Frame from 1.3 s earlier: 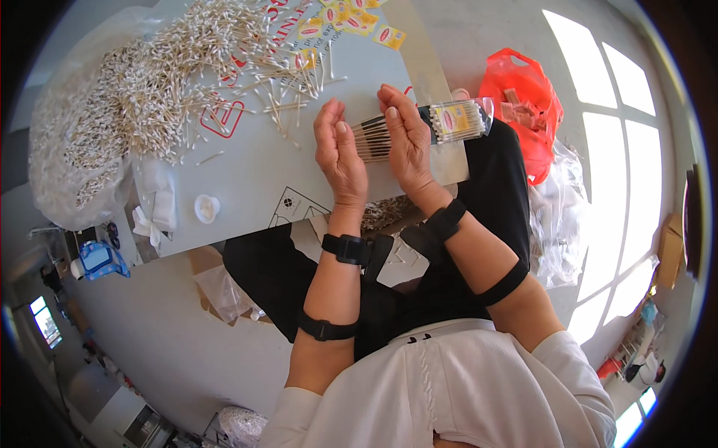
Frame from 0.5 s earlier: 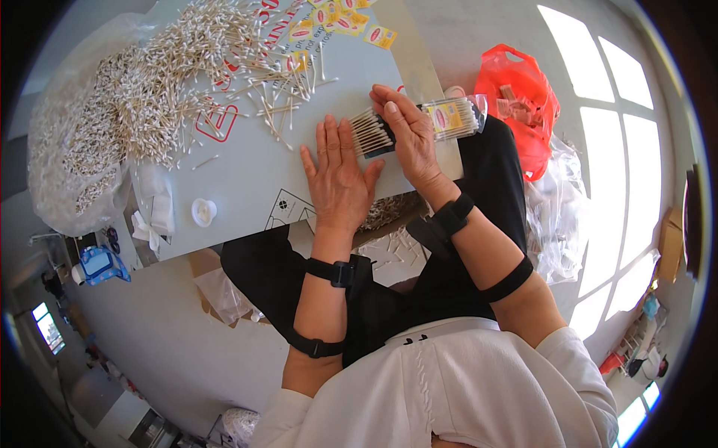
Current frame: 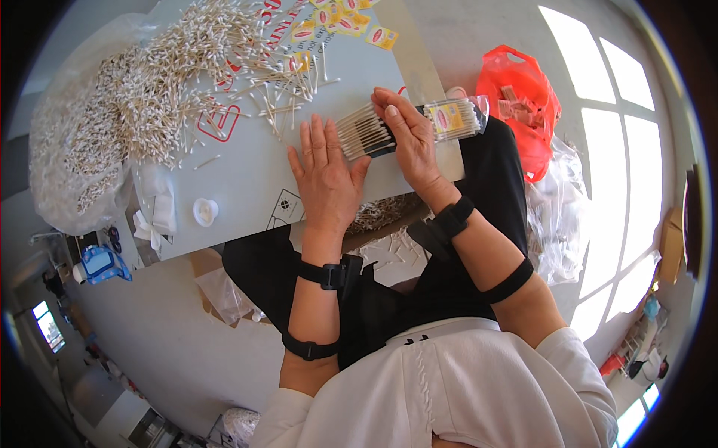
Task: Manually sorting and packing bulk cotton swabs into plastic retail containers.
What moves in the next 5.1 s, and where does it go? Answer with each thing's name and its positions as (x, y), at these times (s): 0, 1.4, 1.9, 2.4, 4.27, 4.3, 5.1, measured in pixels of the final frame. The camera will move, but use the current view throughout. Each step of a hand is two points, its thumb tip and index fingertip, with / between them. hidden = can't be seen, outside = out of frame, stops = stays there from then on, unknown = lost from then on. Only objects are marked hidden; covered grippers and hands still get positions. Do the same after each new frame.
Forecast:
left hand: (362, 156)/(327, 119) (310, 118)/(312, 93) (382, 162)/(347, 116) unknown
right hand: (388, 106)/(375, 92) (382, 104)/(373, 91) (397, 115)/(391, 106) (389, 141)/(390, 140) (385, 130)/(383, 120) (385, 130)/(383, 120) (385, 154)/(371, 120)

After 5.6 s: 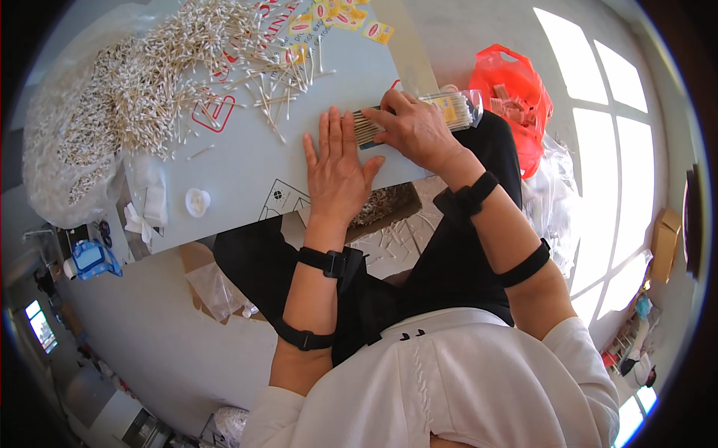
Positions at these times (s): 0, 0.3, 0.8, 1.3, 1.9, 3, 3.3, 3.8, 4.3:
row of wooden cotton swabs: (367, 127) (367, 127) (368, 128) (368, 128) (367, 128) hidden hidden (411, 120) (406, 119)
right hand: (380, 143)/(369, 113) (382, 155)/(370, 115) (384, 143)/(372, 118) (379, 114)/(378, 111) (382, 144)/(369, 112) (432, 118)/(427, 90) stops

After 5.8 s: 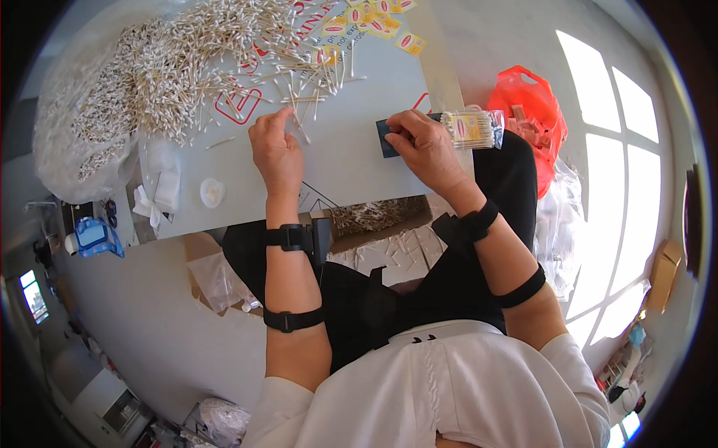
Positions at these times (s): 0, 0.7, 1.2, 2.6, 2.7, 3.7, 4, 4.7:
row of wooden cotton swabs: hidden hidden hidden (337, 121) (336, 121) (359, 137) (358, 138) (349, 143)
single cotton swab: (300, 125) (274, 140) (328, 196) hidden hidden hidden hidden hidden
left hand: (288, 134)/(287, 116) (273, 130)/(281, 128) (330, 196)/(322, 195) (320, 123)/(309, 116) (320, 122)/(310, 117) (339, 130)/(344, 120) (347, 156)/(344, 141) (320, 142)/(309, 124)
right hand: (389, 137)/(393, 127) (383, 133)/(380, 127) (382, 132)/(382, 127) (371, 141)/(371, 127) (366, 144)/(362, 128) (381, 145)/(380, 139) (383, 143)/(382, 138) (378, 151)/(375, 140)

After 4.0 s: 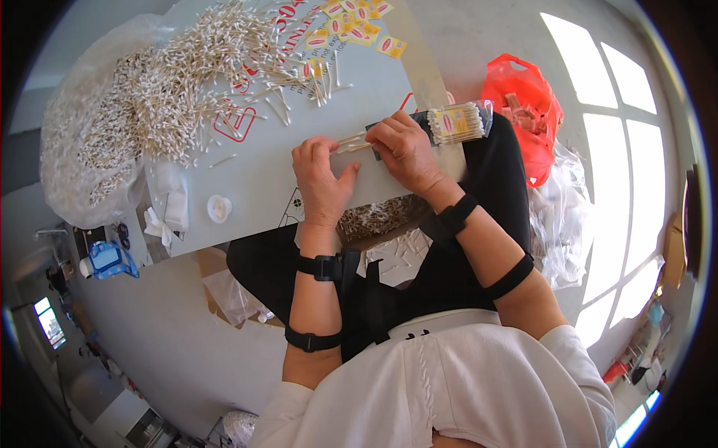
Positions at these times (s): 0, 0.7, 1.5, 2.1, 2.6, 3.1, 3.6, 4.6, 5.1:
row of wooden cotton swabs: (351, 143) (343, 149) (362, 142) (362, 141) (360, 143) (363, 140) (365, 141) (360, 145) (366, 145)
left hand: (343, 162)/(338, 147) (316, 151)/(303, 134) (351, 150)/(354, 135) (348, 153)/(350, 148) (349, 165)/(348, 159) (357, 148)/(355, 133) (381, 169)/(360, 128) (329, 146)/(329, 140) (344, 132)/(336, 112)
right hand: (376, 145)/(374, 141) (372, 153)/(367, 143) (389, 131)/(384, 117) (390, 151)/(386, 141) (390, 160)/(388, 156) (381, 158)/(387, 152) (396, 141)/(393, 122) (383, 130)/(374, 123) (384, 122)/(376, 104)

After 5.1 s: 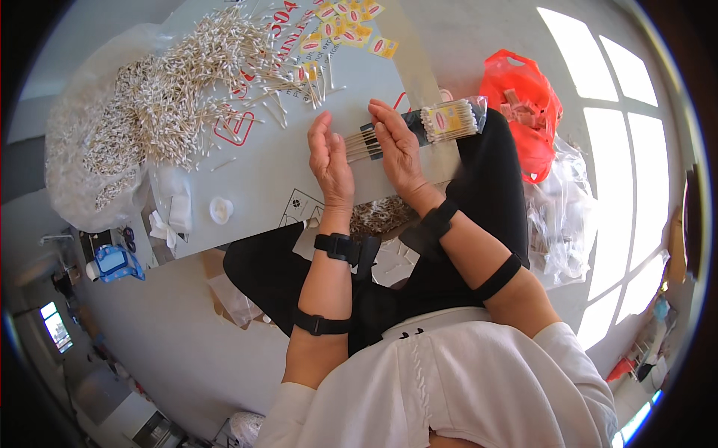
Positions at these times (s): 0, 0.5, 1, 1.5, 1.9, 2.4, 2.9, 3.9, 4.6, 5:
few loose cotton swabs: (320, 87) (315, 88) (311, 88) (308, 100) (311, 93) (328, 107) (332, 114) (340, 106) hidden hidden
left hand: (339, 132)/(332, 113) (309, 103)/(303, 104) (315, 107)/(311, 108) (313, 132)/(307, 137) (308, 103)/(304, 108) (320, 125)/(317, 128) (321, 112)/(317, 113) (326, 103)/(322, 95) (329, 113)/(322, 94) (312, 117)/(317, 97)
right hand: (378, 122)/(371, 104) (387, 123)/(383, 114) (382, 126)/(380, 116) (384, 127)/(382, 117) (383, 129)/(382, 119) (382, 128)/(381, 118) (382, 128)/(381, 118) (384, 129)/(384, 115) (373, 108)/(366, 91) (376, 109)/(371, 94)

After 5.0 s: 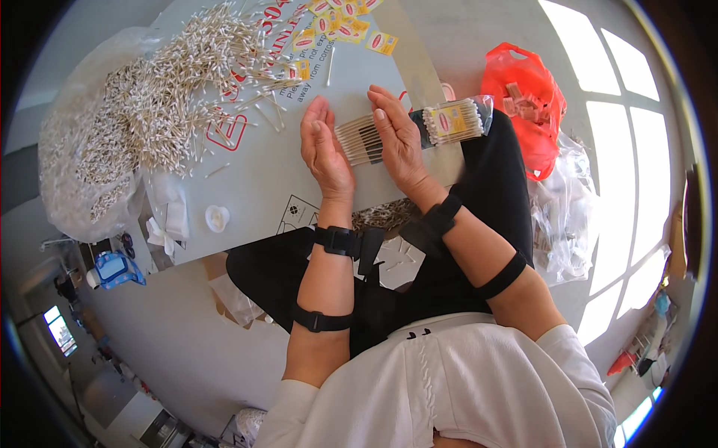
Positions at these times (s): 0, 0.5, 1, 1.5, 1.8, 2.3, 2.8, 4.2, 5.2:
left hand: (309, 120)/(314, 97) (380, 155)/(352, 114) (377, 153)/(356, 118) (333, 123)/(312, 101) (318, 127)/(302, 106) (387, 172)/(356, 123) unknown
right hand: (377, 110)/(372, 94) (402, 106)/(387, 94) (393, 133)/(378, 111) (378, 112)/(371, 97) (381, 112)/(374, 98) (401, 138)/(397, 132) (392, 146)/(393, 146) (389, 140)/(384, 129) (381, 127)/(378, 115)

